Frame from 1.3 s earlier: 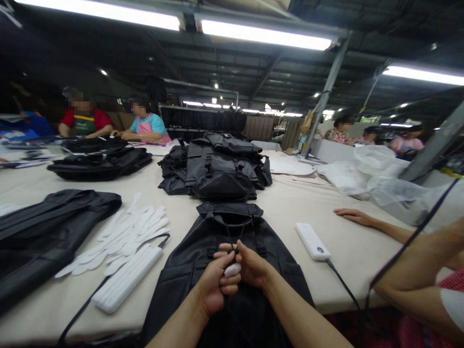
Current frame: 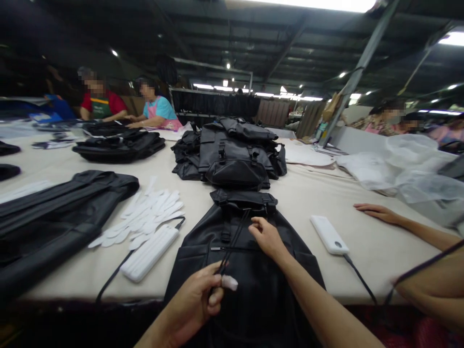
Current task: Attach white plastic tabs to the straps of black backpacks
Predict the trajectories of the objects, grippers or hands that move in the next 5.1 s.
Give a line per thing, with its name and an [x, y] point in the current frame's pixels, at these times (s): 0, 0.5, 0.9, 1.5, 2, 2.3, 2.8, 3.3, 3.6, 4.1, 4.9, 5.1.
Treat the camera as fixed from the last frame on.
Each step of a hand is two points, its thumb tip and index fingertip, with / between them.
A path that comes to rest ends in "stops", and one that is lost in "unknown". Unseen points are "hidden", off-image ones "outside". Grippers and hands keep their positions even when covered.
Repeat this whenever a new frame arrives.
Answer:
black backpack with buckled flap: [243, 271] [243, 273] [241, 264] [246, 256] [244, 256] [243, 255] [245, 255] [242, 255] [242, 253] [242, 252] [240, 247] [239, 247]
right hand: [252, 228]/[250, 222] [229, 251]/[225, 250] [255, 211]/[248, 205] [247, 213]/[247, 215] [251, 216]/[250, 219] [253, 225]/[249, 226] [247, 207]/[243, 207] [245, 202]/[246, 200] [253, 199]/[251, 201] [250, 196]/[247, 197] [230, 197]/[230, 202] [229, 196]/[229, 200]

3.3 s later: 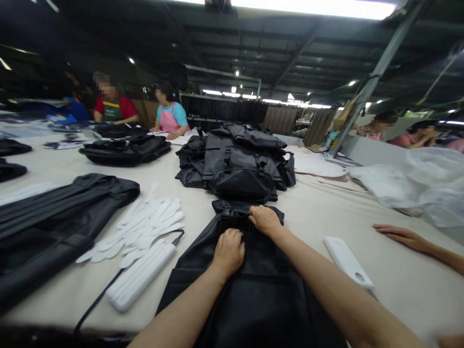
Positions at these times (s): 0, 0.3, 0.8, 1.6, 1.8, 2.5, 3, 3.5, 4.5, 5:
black backpack with buckled flap: [245, 280] [246, 277] [245, 277] [244, 269] [242, 269] [243, 268] [241, 275] [244, 284] [244, 278] [240, 281]
left hand: [242, 244]/[244, 236] [242, 244]/[242, 239] [242, 242]/[243, 240] [220, 215]/[217, 224] [213, 217]/[214, 224] [213, 213]/[213, 221] [214, 214]/[213, 219] [216, 218]/[217, 216] [226, 221]/[229, 224] [224, 221]/[227, 223]
right hand: [251, 217]/[252, 214] [260, 214]/[256, 214] [256, 210]/[252, 210] [234, 209]/[233, 214] [233, 207]/[232, 211] [234, 210]/[233, 210] [242, 231]/[245, 223] [241, 221]/[237, 224] [230, 231]/[231, 229] [228, 225]/[231, 237]

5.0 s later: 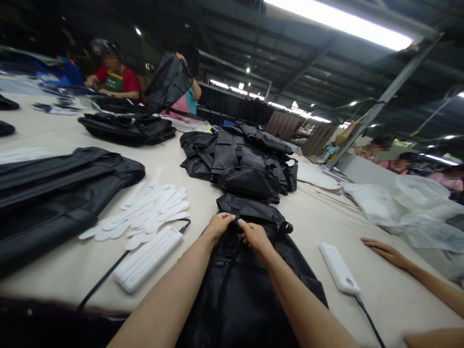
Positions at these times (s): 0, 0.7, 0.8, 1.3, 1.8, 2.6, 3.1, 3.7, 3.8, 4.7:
black backpack with buckled flap: [248, 276] [245, 284] [245, 283] [248, 287] [251, 294] [260, 289] [259, 284] [256, 277] [257, 279] [253, 283]
left hand: [235, 216]/[236, 219] [239, 225]/[234, 233] [239, 229]/[231, 235] [237, 233]/[230, 238] [237, 235]/[231, 239] [236, 237]/[229, 241] [240, 225]/[239, 222] [282, 228]/[281, 236] [284, 230]/[283, 237] [278, 238]/[274, 242]
right hand: [240, 222]/[241, 233] [239, 227]/[241, 234] [242, 238]/[244, 244] [239, 238]/[243, 249] [249, 265]/[240, 263] outside [316, 240]/[313, 248] [292, 248]/[291, 246] [291, 243]/[291, 249] [291, 264]/[295, 266]

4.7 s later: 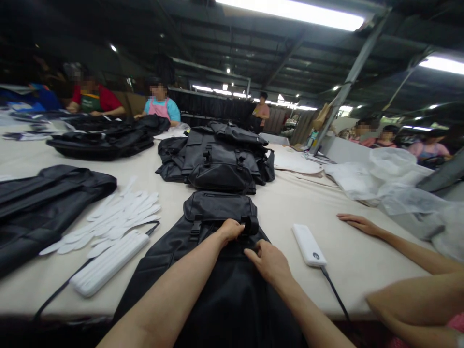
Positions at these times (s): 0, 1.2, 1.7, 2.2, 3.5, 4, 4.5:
black backpack with buckled flap: [218, 273] [225, 276] [215, 303] [212, 290] [179, 311] outside [226, 317]
left hand: [245, 227]/[243, 232] [246, 236]/[243, 236] [172, 340]/[184, 320] [143, 276]/[143, 262] unknown

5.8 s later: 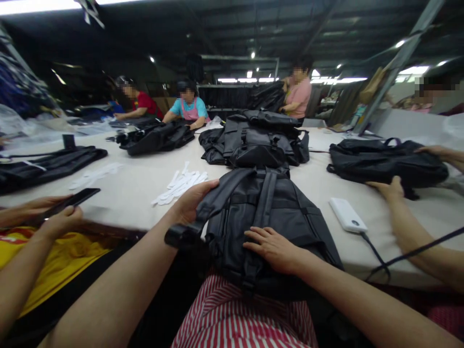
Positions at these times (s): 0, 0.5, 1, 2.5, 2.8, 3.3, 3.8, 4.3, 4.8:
black backpack with buckled flap: [265, 227] [265, 234] [267, 228] [256, 220] [257, 221] [260, 224] [260, 226] [260, 228] [261, 223]
left hand: [221, 186]/[227, 188] [238, 219]/[243, 215] unknown
right hand: [261, 252]/[247, 246] [307, 250]/[295, 250] [253, 202]/[237, 181] [228, 184]/[222, 180] [248, 170]/[242, 166] [233, 189]/[227, 190] [248, 188]/[251, 199] [250, 192]/[252, 201] [235, 187]/[237, 193]

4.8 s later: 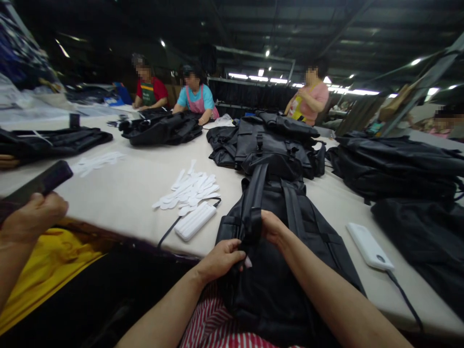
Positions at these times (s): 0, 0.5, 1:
left hand: [249, 257]/[250, 258] [251, 253]/[250, 254] [272, 274]/[272, 254]
right hand: [254, 204]/[255, 211] [274, 189]/[274, 195] [320, 321]/[319, 278]

